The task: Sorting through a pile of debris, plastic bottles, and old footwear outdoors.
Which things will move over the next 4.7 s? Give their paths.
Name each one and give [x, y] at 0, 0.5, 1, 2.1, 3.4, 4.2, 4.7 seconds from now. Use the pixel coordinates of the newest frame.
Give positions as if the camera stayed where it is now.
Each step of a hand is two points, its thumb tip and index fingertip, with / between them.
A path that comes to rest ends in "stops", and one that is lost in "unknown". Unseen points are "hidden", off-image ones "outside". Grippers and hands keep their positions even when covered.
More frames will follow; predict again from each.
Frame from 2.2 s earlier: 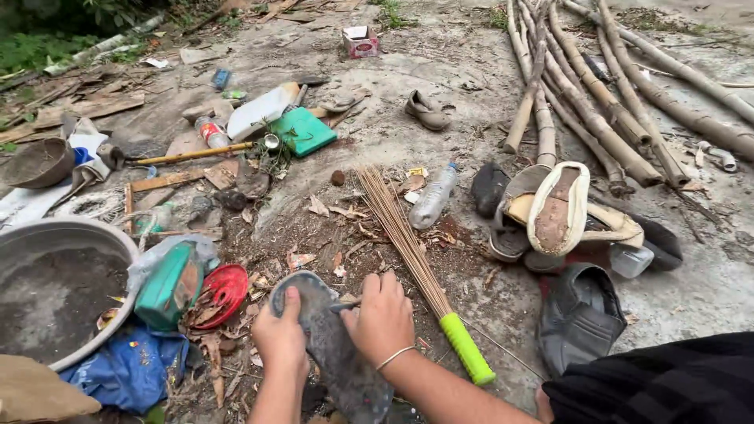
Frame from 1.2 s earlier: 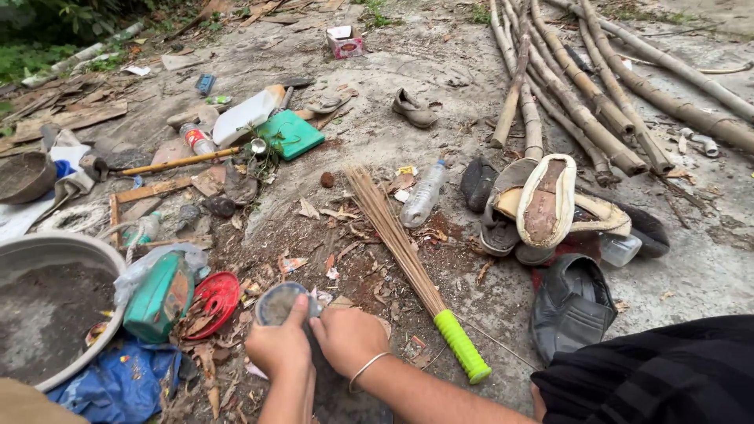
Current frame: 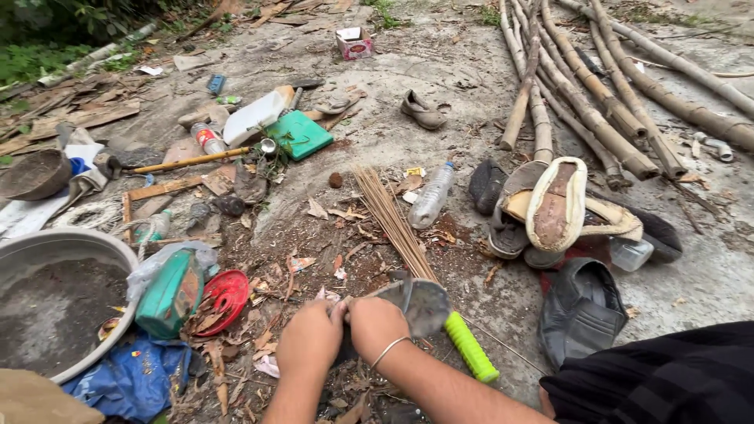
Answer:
blue-gray flip-flop sole: [391, 313] [334, 398] [356, 364] [303, 322] [297, 322] [251, 289] [305, 327]
gray and red flip-flop strap: hidden hidden hidden hidden [340, 423] [358, 357] [368, 324]
left hand: [341, 306]/[326, 314] [339, 347]/[322, 367] [325, 333]/[331, 353] [298, 323]/[303, 336] [282, 322]/[291, 338] [252, 302]/[250, 313] [294, 317]/[298, 315]
right hand: [350, 318]/[355, 321] [340, 378]/[338, 359] [329, 366]/[340, 346] [324, 373]/[335, 379] [312, 351]/[328, 367] [366, 298]/[378, 312] [374, 285]/[363, 287]

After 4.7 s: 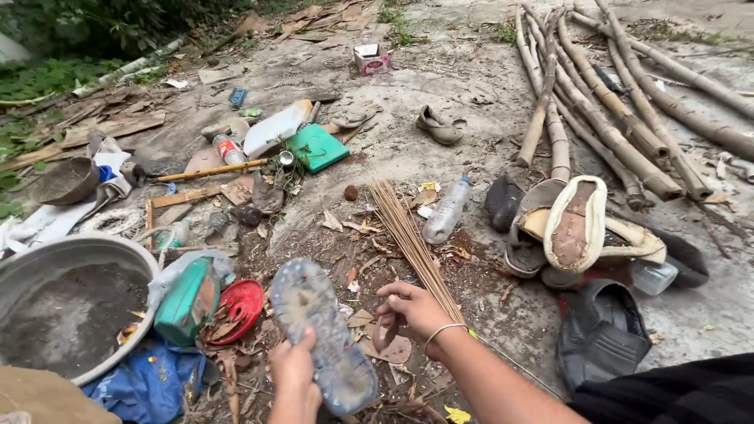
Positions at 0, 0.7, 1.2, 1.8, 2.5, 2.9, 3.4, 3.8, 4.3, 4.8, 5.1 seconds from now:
blue-gray flip-flop sole: [322, 336] [323, 347] [334, 309] [341, 376] [341, 356] [362, 344] [359, 347] [369, 288] [553, 216] stops
gray and red flip-flop strap: [384, 334] [428, 377] [438, 381] [449, 385] [442, 406] [438, 418] [401, 423] [425, 362] [344, 316] [339, 328] [149, 317]
left hand: [312, 326]/[316, 324] [307, 347]/[311, 347] [325, 345]/[327, 350] [316, 351]/[325, 370] [308, 348]/[300, 333] [339, 335]/[326, 318] [332, 380]/[336, 363] [279, 346]/[281, 343] [364, 319]/[351, 311] [326, 322]/[326, 338] [44, 306]/[68, 322]
right hand: [391, 296]/[380, 298] [387, 308]/[386, 320] [364, 356]/[377, 349] [392, 396]/[386, 376] [387, 376]/[407, 372] [383, 369]/[404, 365] [380, 341]/[390, 341] [404, 290]/[415, 291] [442, 254]/[436, 269] [351, 236]/[341, 245] [167, 372]/[163, 364]

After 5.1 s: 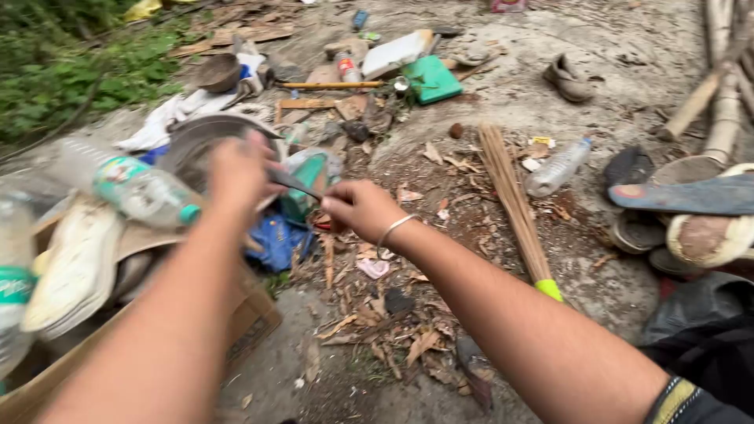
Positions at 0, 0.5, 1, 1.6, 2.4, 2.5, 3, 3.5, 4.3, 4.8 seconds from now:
gray and red flip-flop strap: [289, 183] [152, 208] [95, 249] [143, 208] stops
green plastic bottle with orange label: [304, 188] [304, 188] [304, 188] [304, 188] [304, 188] [304, 188] [304, 188] [304, 188] [312, 172] [343, 167]
translucent white plastic bag: [309, 159] [309, 159] [309, 159] [309, 159] [309, 159] [309, 159] [309, 159] [309, 159] [309, 159] [327, 156]
left hand: [256, 133]/[264, 152] [102, 243]/[61, 241] [161, 178]/[163, 177] [358, 213]/[353, 209] [371, 202]/[361, 203] [361, 198]/[355, 196] [369, 209]/[364, 210] [384, 205]/[377, 208] [330, 191]/[288, 174] [355, 179]/[326, 172]
right hand: [325, 207]/[320, 203] [209, 232]/[212, 222] [277, 259]/[288, 256] [400, 239]/[406, 245] [452, 233]/[458, 242] [451, 237]/[455, 244] [451, 228]/[456, 229] [459, 250]/[462, 245] [412, 221]/[416, 224] [409, 212]/[412, 217]

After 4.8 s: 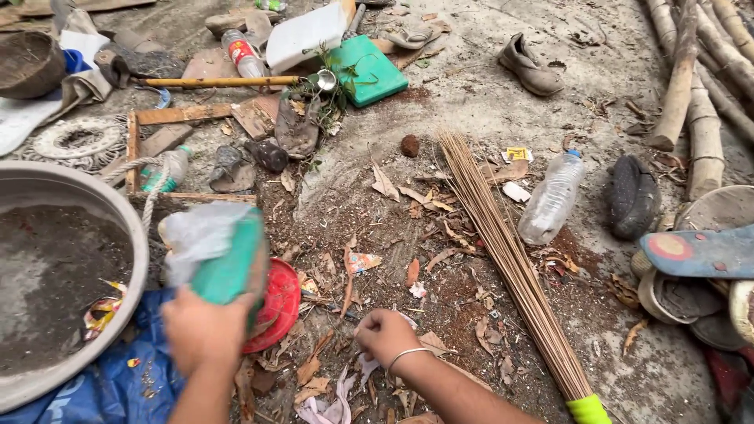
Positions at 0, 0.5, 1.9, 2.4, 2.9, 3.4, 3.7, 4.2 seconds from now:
green plastic bottle with orange label: [230, 266] [367, 363] outside outside outside outside outside outside
translucent white plastic bag: [200, 234] [182, 252] stops
right hand: [354, 331]/[360, 335] [425, 307]/[415, 306] outside outside outside outside outside outside

